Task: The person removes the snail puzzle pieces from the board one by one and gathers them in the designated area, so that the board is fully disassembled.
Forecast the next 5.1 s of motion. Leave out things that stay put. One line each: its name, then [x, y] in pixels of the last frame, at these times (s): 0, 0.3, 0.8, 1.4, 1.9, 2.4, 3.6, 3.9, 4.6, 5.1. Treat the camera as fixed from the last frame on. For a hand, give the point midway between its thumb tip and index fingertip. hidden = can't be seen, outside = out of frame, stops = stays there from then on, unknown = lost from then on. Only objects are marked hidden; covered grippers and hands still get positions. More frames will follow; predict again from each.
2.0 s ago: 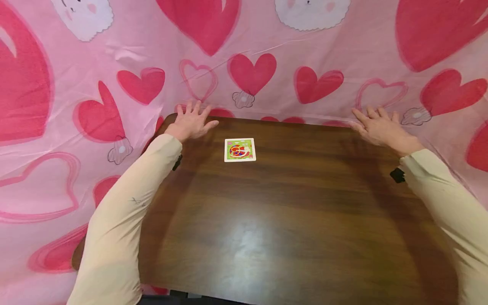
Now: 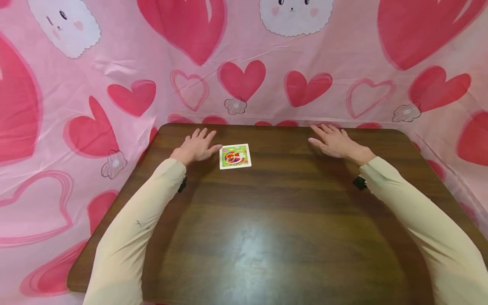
white snail puzzle board: [235, 156] [235, 156] [235, 156] [235, 156] [243, 157] [247, 158] [271, 162] [278, 164] stops
pink and green corner puzzle piece: [226, 150] [226, 150] [226, 150] [226, 150] [234, 151] [239, 152] [263, 155] [270, 157] stops
green edge puzzle piece: [235, 150] [235, 150] [235, 150] [235, 150] [243, 150] [247, 151] [271, 155] [278, 157] stops
green corner puzzle piece: [242, 149] [242, 149] [242, 149] [242, 149] [250, 150] [255, 152] [280, 156] [286, 158] stops
green and red puzzle piece: [226, 157] [226, 157] [226, 157] [226, 157] [235, 158] [239, 158] [264, 162] [270, 164] stops
left hand: [216, 138] [219, 144] [222, 154] [224, 158] [231, 159] [237, 159] [261, 163] [268, 165] [268, 166] unknown
right hand: [311, 133] [303, 136] [290, 147] [279, 153] [273, 157] [266, 162] [283, 164] [290, 166] [287, 162] [281, 155]

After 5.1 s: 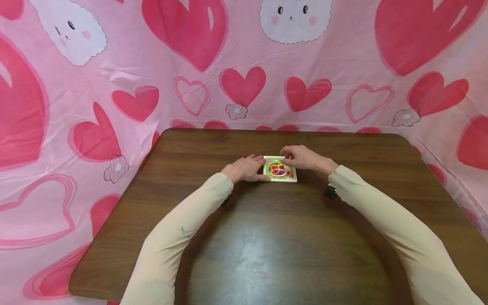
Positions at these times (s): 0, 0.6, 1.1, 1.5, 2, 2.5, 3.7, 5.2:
pink and green corner puzzle piece: [271, 162] [271, 162] [271, 162] [271, 162] [270, 161] [271, 160] [271, 159] [310, 161]
right hand: [282, 159] [272, 159] [269, 162] [270, 163] [270, 163] [271, 161] [270, 157] [310, 160]

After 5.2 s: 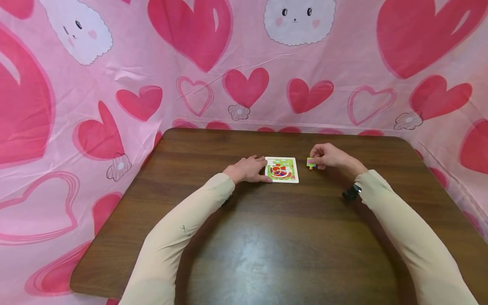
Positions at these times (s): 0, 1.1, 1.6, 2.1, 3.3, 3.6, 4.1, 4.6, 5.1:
right hand: [312, 161] [315, 164] [305, 161] [291, 161] [282, 165] [282, 164] [283, 163] [284, 160] [291, 156]

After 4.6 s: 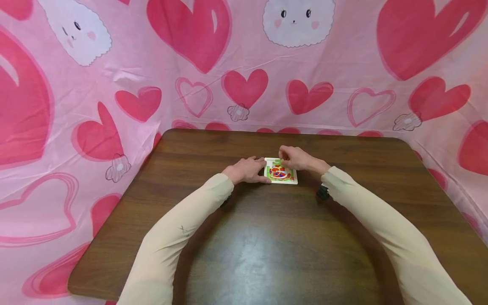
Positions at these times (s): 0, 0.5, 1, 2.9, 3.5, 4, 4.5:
green edge puzzle piece: [279, 163] [286, 158] [301, 158] [325, 166] stops
right hand: [283, 161] [290, 157] [303, 157] [329, 166] [327, 165] [319, 160] [304, 160]

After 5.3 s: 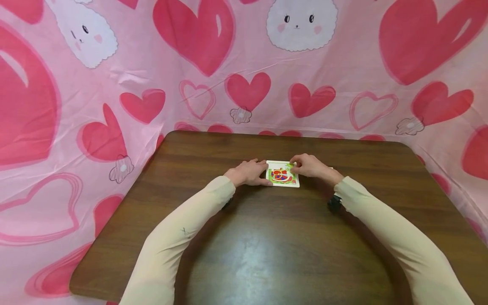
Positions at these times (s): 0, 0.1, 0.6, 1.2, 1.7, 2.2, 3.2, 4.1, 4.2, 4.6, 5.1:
green corner puzzle piece: [291, 167] [291, 167] [291, 166] [291, 166] [291, 165] [292, 164] [322, 162] [343, 170] stops
right hand: [291, 168] [291, 168] [291, 169] [292, 167] [291, 167] [291, 163] [324, 160] [345, 167] stops

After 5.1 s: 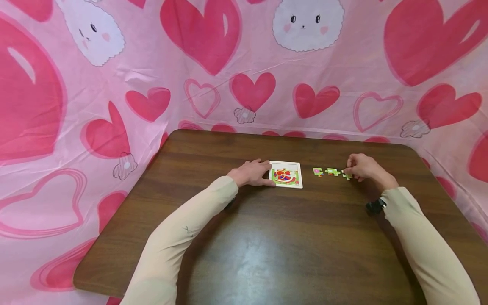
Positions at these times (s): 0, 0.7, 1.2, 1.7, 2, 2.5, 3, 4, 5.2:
right hand: [349, 171] [329, 166] [315, 169] [300, 171] [292, 170] [284, 171] [280, 173] [280, 175] [282, 170]

